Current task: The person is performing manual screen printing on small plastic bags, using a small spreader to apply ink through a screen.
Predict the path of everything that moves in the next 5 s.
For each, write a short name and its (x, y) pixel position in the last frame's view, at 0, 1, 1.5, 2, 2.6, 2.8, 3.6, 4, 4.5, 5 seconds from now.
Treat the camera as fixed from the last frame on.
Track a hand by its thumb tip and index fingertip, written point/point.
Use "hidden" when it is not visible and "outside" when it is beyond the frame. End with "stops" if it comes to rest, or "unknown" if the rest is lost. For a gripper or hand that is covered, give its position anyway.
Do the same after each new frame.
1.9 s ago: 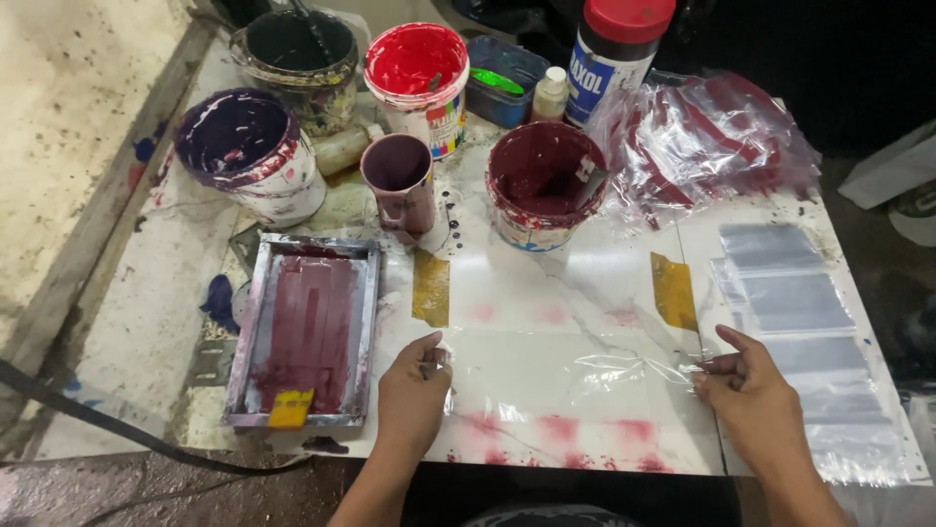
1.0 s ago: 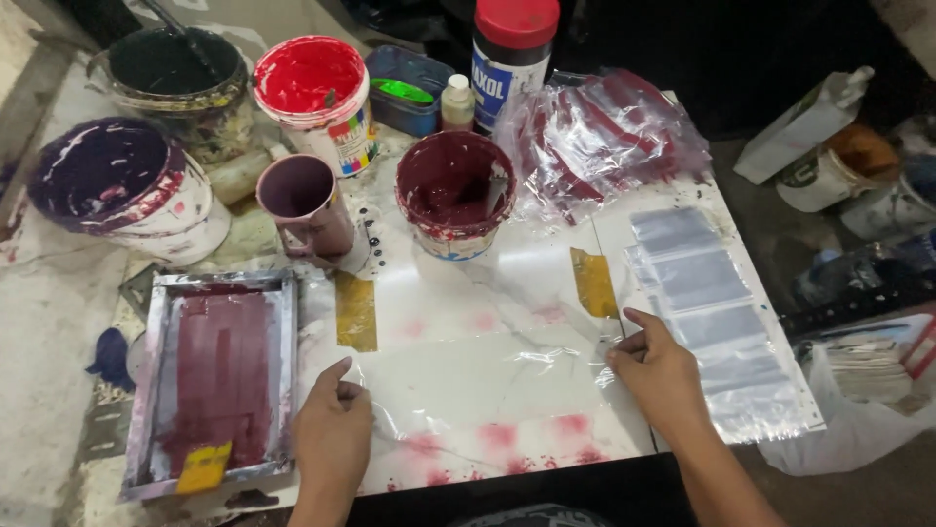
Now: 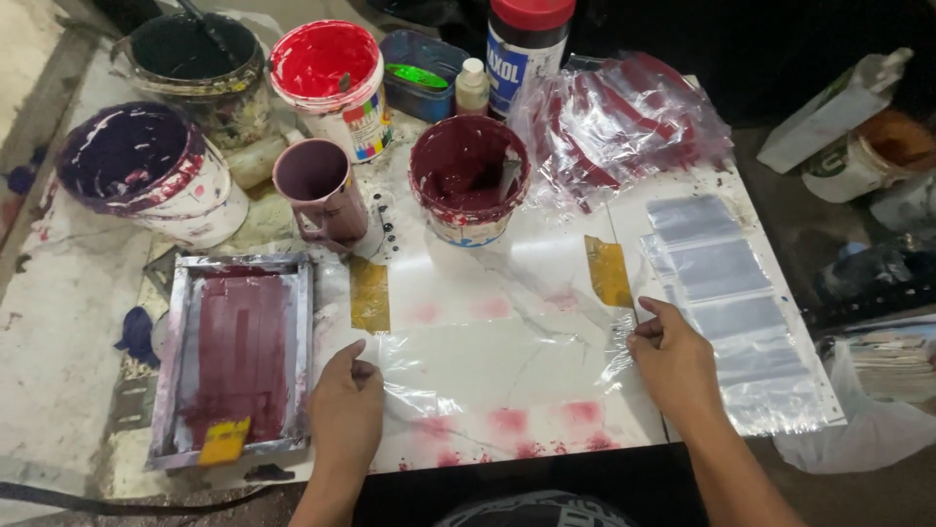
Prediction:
left hand: (370, 378)/(362, 344) (461, 427)/(425, 376) (455, 426)/(424, 377) (465, 418)/(435, 366) (454, 416)/(424, 363) (453, 415)/(421, 365) (449, 410)/(412, 361) (451, 409)/(413, 362) (456, 410)/(414, 359) (459, 411)/(419, 361)
right hand: (639, 340)/(642, 300) (637, 344)/(640, 314) (662, 329)/(666, 299) (569, 394)/(578, 340) (576, 388)/(593, 333) (576, 386)/(594, 334) (577, 384)/(597, 333) (579, 383)/(598, 333) (588, 380)/(605, 330) (587, 383)/(604, 338)

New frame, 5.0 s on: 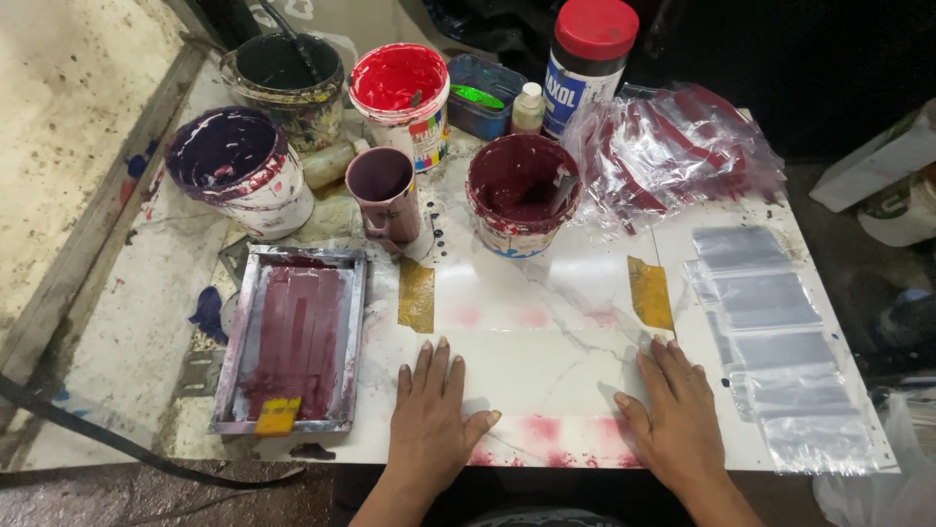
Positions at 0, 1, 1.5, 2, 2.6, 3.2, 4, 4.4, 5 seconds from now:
metal-framed printing screen with maroon ink: (294, 338) (294, 338) (294, 338) (294, 338) (294, 338) (294, 338) (299, 340) (312, 337) (342, 370)
small yellow spreader: (278, 416) (278, 416) (278, 416) (278, 416) (278, 416) (278, 416) (278, 416) (278, 416) (333, 462)
left hand: (495, 413)/(459, 361) (492, 413)/(460, 361) (490, 413)/(459, 361) (490, 414)/(461, 363) (485, 409)/(454, 357) (485, 410)/(457, 364) (234, 353)/(220, 346) (250, 358)/(235, 354) (267, 401)/(255, 405)
right hand: (624, 399)/(643, 356) (623, 396)/(646, 356) (624, 397)/(647, 356) (624, 397)/(647, 356) (639, 394)/(651, 356) (640, 394)/(649, 360) (513, 392)/(507, 362) (367, 362)/(384, 361) (397, 383)/(417, 393)

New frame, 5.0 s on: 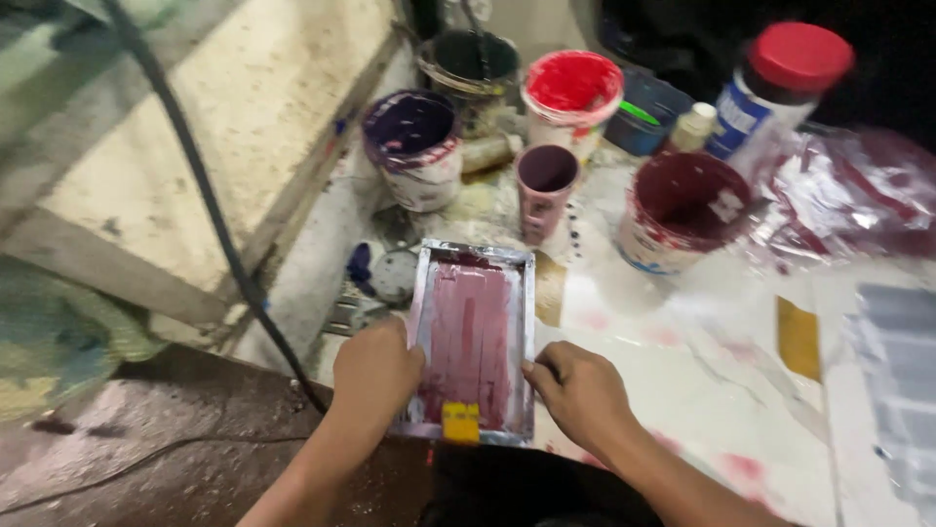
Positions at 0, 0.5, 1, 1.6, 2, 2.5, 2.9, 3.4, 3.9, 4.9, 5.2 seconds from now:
metal-framed printing screen with maroon ink: (471, 341) (667, 402) (715, 397) (729, 404) (726, 407) (725, 407) (712, 411) (725, 407) stops
small yellow spreader: (461, 422) (669, 495) (732, 487) (755, 496) (754, 500) (753, 501) (731, 503) (750, 500) stops
left hand: (406, 353)/(394, 354) (606, 401)/(592, 409) (660, 399)/(649, 397) (687, 404)/(664, 386) (685, 408)/(664, 389) (681, 410)/(663, 394) (678, 412)/(652, 393) (683, 410)/(661, 390) (682, 411)/(658, 389) (688, 412)/(665, 391) (689, 411)/(666, 391)
right hand: (527, 365)/(541, 379) (764, 472)/(754, 467) (825, 494)/(808, 481) (845, 512)/(831, 491) (851, 517)/(837, 493) (851, 521)/(834, 494) outside/(844, 512) outside/(833, 509) stops

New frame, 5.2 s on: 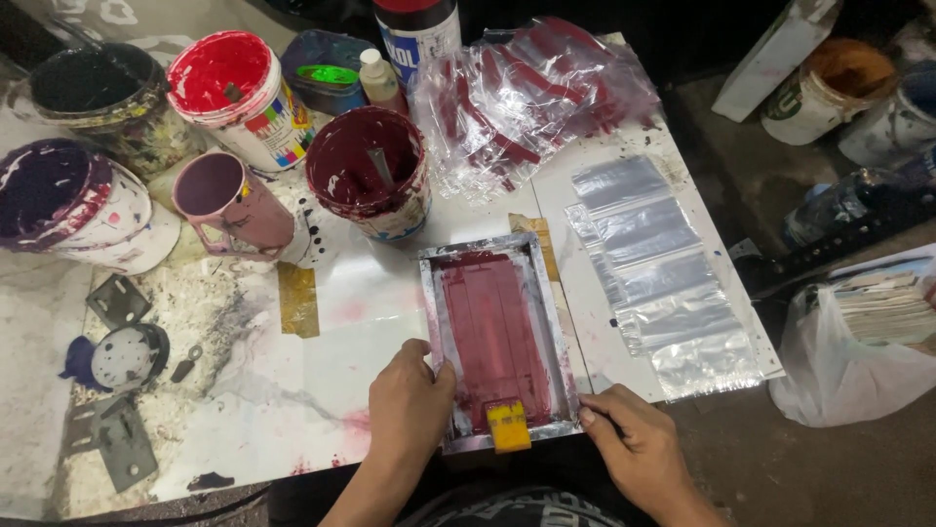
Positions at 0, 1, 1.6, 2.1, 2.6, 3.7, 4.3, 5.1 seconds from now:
left hand: (444, 364)/(430, 351) (444, 366)/(428, 352) (446, 366)/(430, 351) (445, 366)/(430, 351) (444, 366)/(430, 353) (445, 366)/(429, 351) (448, 365)/(423, 332) (409, 335)/(436, 326)
right hand: (586, 415)/(576, 401) (585, 414)/(575, 402) (584, 414)/(575, 404) (585, 414)/(576, 404) (584, 414)/(575, 404) (584, 414)/(575, 404) (583, 414)/(575, 372) (583, 398)/(570, 372)

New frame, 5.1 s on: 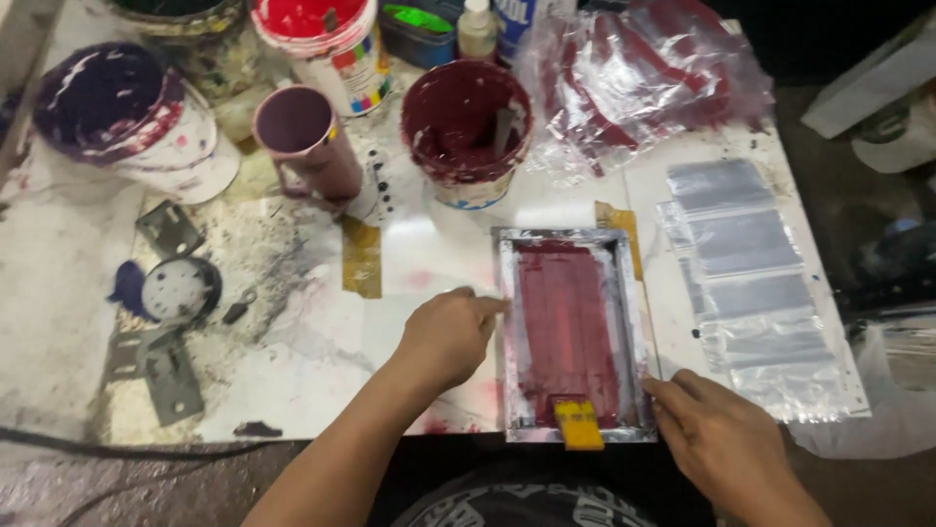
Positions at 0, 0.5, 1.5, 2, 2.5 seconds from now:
small yellow spreader: (578, 425) (578, 425) (578, 425) (573, 405) (575, 413)
left hand: (484, 314)/(507, 308) (498, 374)/(490, 349) (519, 375)/(517, 324) (536, 446)/(517, 325) (535, 445)/(516, 334)
right hand: (657, 407)/(645, 378) (643, 401)/(648, 390) (640, 389)/(658, 393) (580, 417)/(575, 402) (581, 418)/(565, 405)

